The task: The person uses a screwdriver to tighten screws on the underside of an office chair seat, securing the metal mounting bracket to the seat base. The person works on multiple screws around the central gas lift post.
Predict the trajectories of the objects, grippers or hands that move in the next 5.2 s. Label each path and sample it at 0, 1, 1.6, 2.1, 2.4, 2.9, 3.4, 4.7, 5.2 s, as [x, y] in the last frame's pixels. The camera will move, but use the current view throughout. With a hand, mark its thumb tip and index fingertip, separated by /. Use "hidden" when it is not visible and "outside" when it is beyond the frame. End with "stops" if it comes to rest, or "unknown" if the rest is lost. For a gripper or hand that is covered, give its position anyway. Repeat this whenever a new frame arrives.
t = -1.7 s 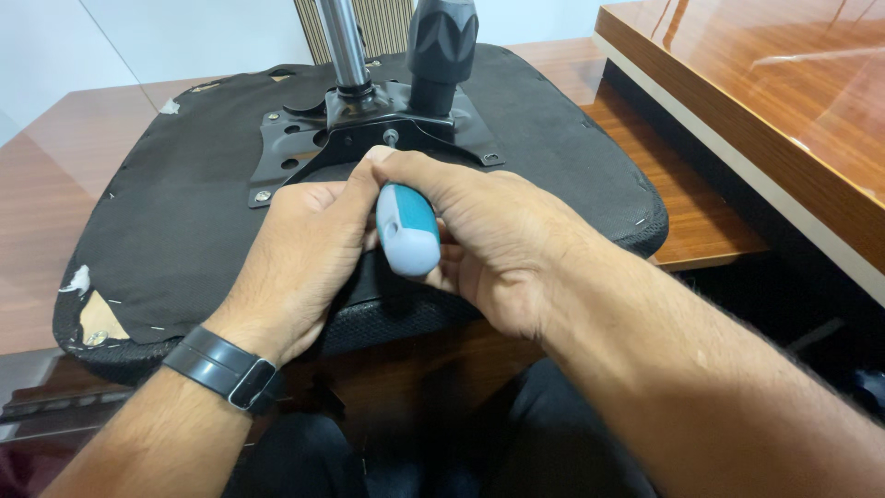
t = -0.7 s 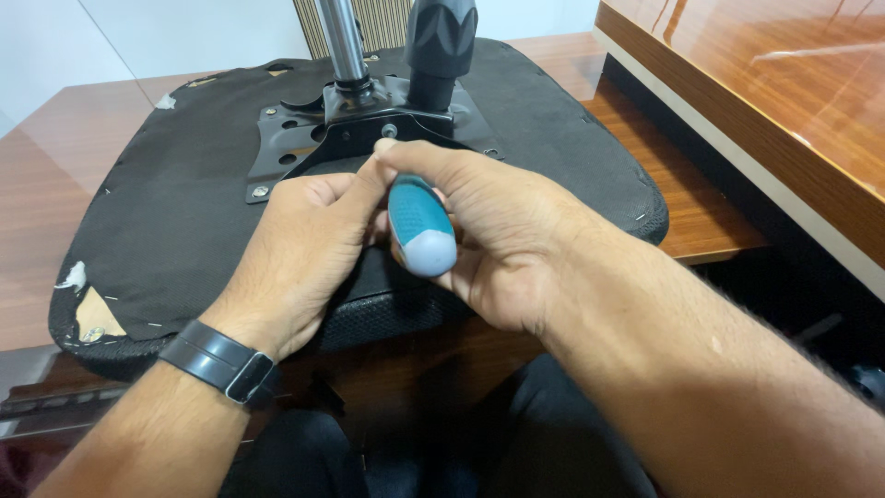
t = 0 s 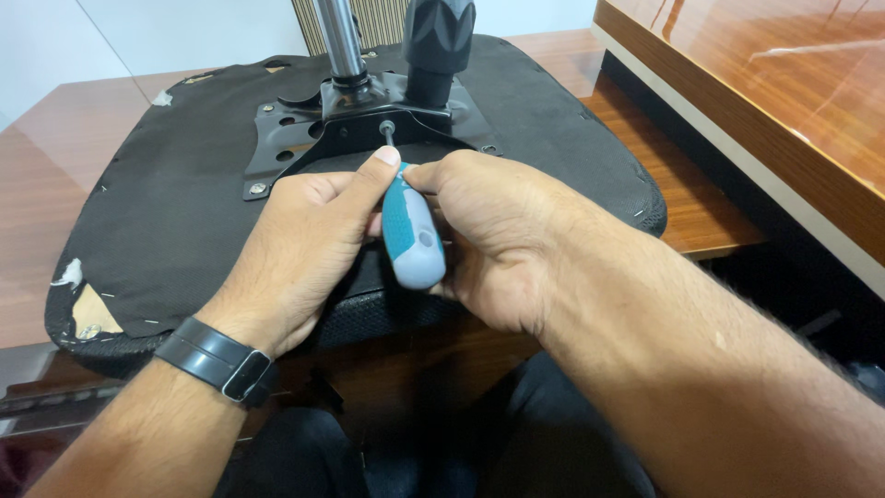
teal and grey screwdriver: [409, 221] [410, 203] [394, 207] [386, 215] [399, 202] [404, 212] [424, 221] [412, 220] [416, 220]
left hand: [387, 151]/[390, 232] [375, 145]/[399, 225] [367, 141]/[398, 218] [367, 145]/[410, 205] [369, 143]/[403, 214] [375, 145]/[391, 225] [381, 162]/[405, 218] [380, 154]/[399, 222] [383, 155]/[407, 217]
right hand: [399, 174]/[379, 197] [407, 143]/[387, 185] [383, 146]/[379, 189] [382, 159]/[388, 200] [391, 161]/[396, 186] [373, 156]/[382, 191] [386, 156]/[385, 192] [384, 159]/[387, 195] [389, 163]/[398, 191]

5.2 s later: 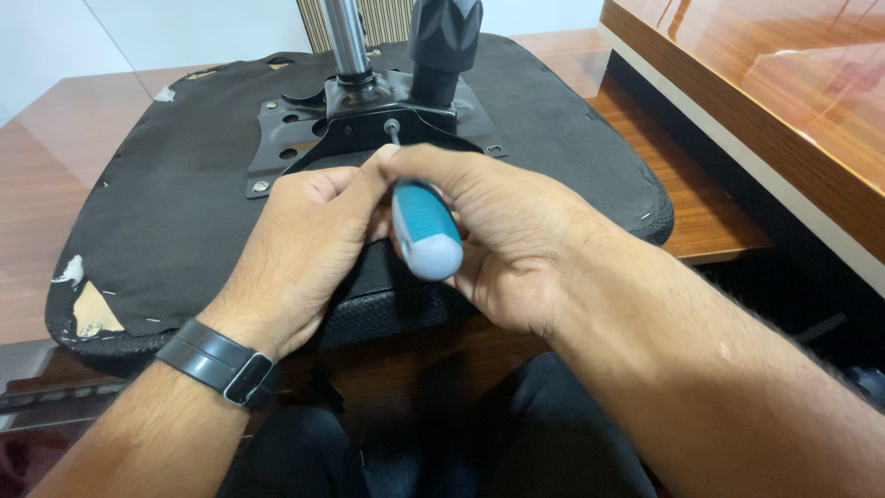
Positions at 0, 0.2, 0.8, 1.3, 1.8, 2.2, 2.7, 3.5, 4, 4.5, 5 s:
teal and grey screwdriver: [422, 219] [431, 213] [424, 210] [439, 205] [416, 215] [445, 203] [437, 182] [410, 223] [410, 221] [385, 225] [404, 213]
left hand: [389, 153]/[412, 216] [390, 153]/[409, 221] [389, 155]/[413, 218] [395, 159]/[413, 214] [391, 152]/[408, 222] [396, 161]/[409, 220] [390, 152]/[415, 210] [385, 151]/[414, 212] [385, 157]/[410, 214] [374, 143]/[402, 210] [379, 142]/[397, 217]
right hand: [395, 161]/[403, 190] [396, 151]/[401, 185] [409, 149]/[401, 190] [420, 142]/[414, 179] [415, 160]/[410, 189] [413, 145]/[411, 174] [426, 127]/[420, 165] [381, 155]/[391, 199] [387, 161]/[387, 199] [385, 166]/[384, 204] [394, 163]/[397, 191]

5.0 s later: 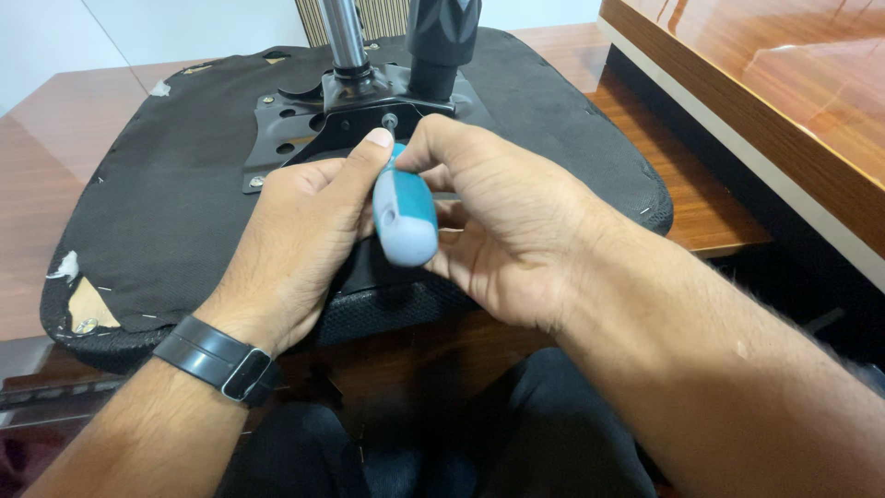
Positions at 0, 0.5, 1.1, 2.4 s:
teal and grey screwdriver: [402, 206] [387, 207] [433, 184] [438, 206]
left hand: [377, 134]/[395, 211] [371, 131]/[406, 198] stops
right hand: [392, 155]/[395, 184] [390, 152]/[397, 186] [414, 135]/[405, 165] [398, 148]/[398, 180]

